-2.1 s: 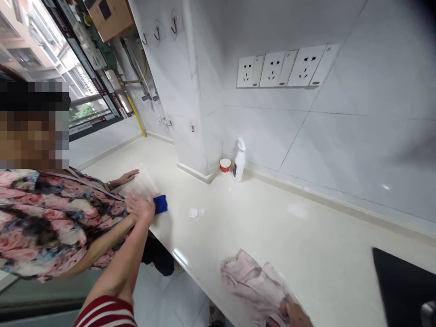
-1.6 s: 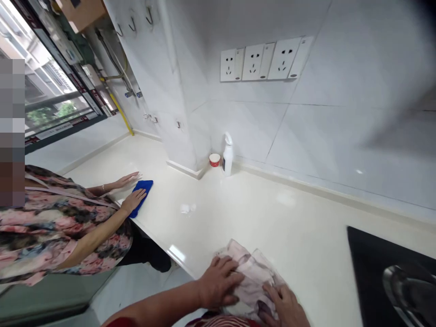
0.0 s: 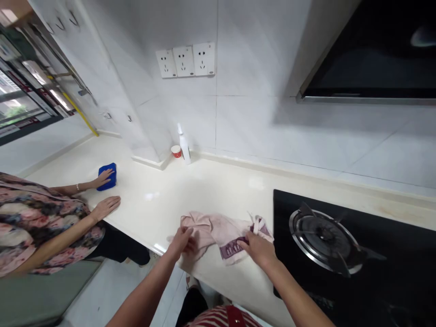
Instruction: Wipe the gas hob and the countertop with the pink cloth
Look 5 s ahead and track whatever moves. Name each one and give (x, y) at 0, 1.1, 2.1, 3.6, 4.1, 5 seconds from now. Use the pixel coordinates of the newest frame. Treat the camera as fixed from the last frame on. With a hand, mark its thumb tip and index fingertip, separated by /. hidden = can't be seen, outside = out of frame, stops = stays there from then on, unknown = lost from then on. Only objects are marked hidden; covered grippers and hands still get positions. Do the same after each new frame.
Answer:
pink cloth: (223, 235) (233, 237) (256, 215) (229, 259) (185, 217) (188, 223)
left hand: (193, 227)/(192, 230) (219, 242)/(218, 240) (273, 222)/(270, 207) (225, 268)/(227, 249) (184, 214)/(183, 205) (187, 220)/(184, 214)
right hand: (240, 241)/(245, 240) (241, 246)/(244, 254) (267, 252)/(271, 241) (272, 255)/(274, 243) (273, 255)/(274, 243) (273, 251)/(274, 241)

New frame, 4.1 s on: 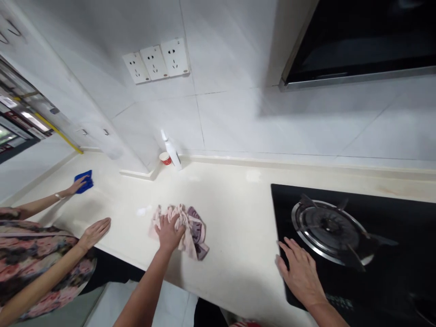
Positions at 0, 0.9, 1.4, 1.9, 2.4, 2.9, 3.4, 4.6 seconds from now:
pink cloth: (183, 230) (186, 236) (264, 268) (296, 302) (311, 316) (371, 301) (317, 297) (275, 210)
left hand: (182, 227)/(179, 216) (184, 233)/(181, 227) (272, 266)/(267, 255) unknown
right hand: (280, 258)/(279, 244) (280, 255)/(279, 242) (307, 267)/(302, 254) (315, 284)/(300, 266) (315, 294)/(307, 287) (386, 284)/(413, 278) (294, 278)/(301, 271) (270, 195)/(273, 189)

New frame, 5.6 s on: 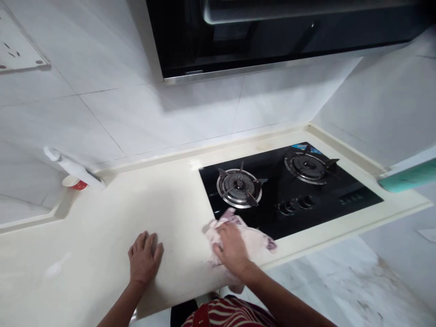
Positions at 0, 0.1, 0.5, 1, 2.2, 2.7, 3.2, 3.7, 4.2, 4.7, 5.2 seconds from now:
pink cloth: (237, 243) (217, 240) (238, 254) (280, 224) (295, 236) (194, 300) (236, 264) (222, 266) (111, 306) (189, 280) (169, 297)
left hand: (157, 245)/(154, 236) (157, 245)/(153, 236) (157, 244)/(153, 235) (156, 243)/(153, 234) (159, 240)/(154, 233) (160, 251)/(157, 239) (229, 299)/(233, 269) (237, 292)/(243, 268) outside/(108, 303) (207, 308)/(212, 277) (171, 322)/(179, 298)
right hand: (216, 243)/(214, 230) (197, 255)/(193, 242) (239, 265)/(231, 251) (272, 204)/(269, 193) (293, 231)/(302, 228) (194, 305)/(192, 286) (258, 250)/(258, 238) (265, 245)/(270, 232) stops

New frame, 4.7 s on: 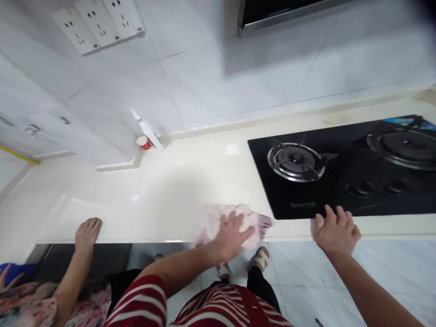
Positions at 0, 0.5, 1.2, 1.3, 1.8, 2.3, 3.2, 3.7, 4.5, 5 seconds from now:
pink cloth: (232, 227) (215, 233) (184, 216) (196, 208) (237, 208) (224, 199) (261, 235) (294, 190) (207, 206) (288, 222)
left hand: (247, 250)/(254, 229) (216, 249)/(223, 236) (200, 222)/(198, 206) (210, 208)/(207, 193) (255, 211)/(256, 202) (232, 188)/(231, 179) (273, 231)/(273, 228) (305, 199)/(307, 193) (207, 220)/(208, 211) (293, 236)/(300, 225)

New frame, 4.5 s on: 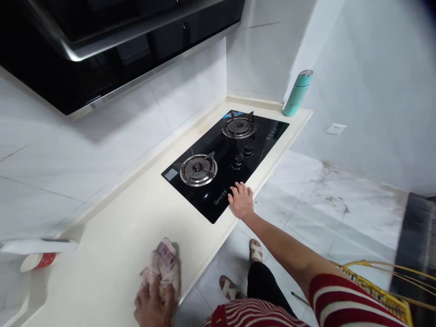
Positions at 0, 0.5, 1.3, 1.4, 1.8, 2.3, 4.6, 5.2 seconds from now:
pink cloth: (161, 273) (225, 224) (246, 197) (254, 188) (289, 142) (237, 214) (284, 146) (268, 124)
left hand: (170, 289)/(166, 278) (234, 233)/(231, 220) (219, 196)/(217, 194) (219, 196)/(216, 193) (219, 197)/(216, 193) (219, 197)/(215, 193) (225, 191)/(221, 188) (230, 185)/(225, 183)
right hand: (230, 194)/(231, 188) (232, 192)/(230, 188) (237, 209)/(233, 201) (244, 196)/(241, 189) (279, 138)/(280, 137) (236, 226)/(231, 218) (284, 149)/(280, 150) (263, 123)/(259, 121)

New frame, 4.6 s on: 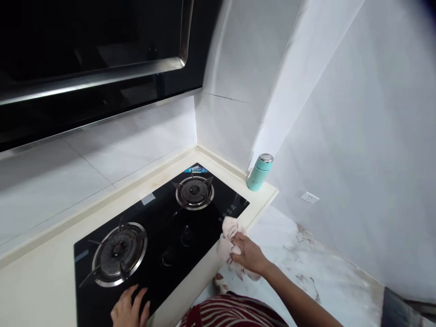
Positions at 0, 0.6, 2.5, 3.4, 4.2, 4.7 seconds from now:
pink cloth: (235, 245) (228, 198) (170, 236) (179, 229) (192, 267) (216, 234)
left hand: (143, 304)/(144, 292) (150, 298)/(148, 287) (151, 305)/(150, 291) (149, 300)/(146, 291) (150, 292)/(147, 282) (150, 294)/(149, 284)
right hand: (232, 253)/(230, 248) (223, 197)/(221, 190) (151, 242)/(152, 238) (172, 252)/(168, 249) (189, 285)/(194, 285) (215, 214)/(218, 208)

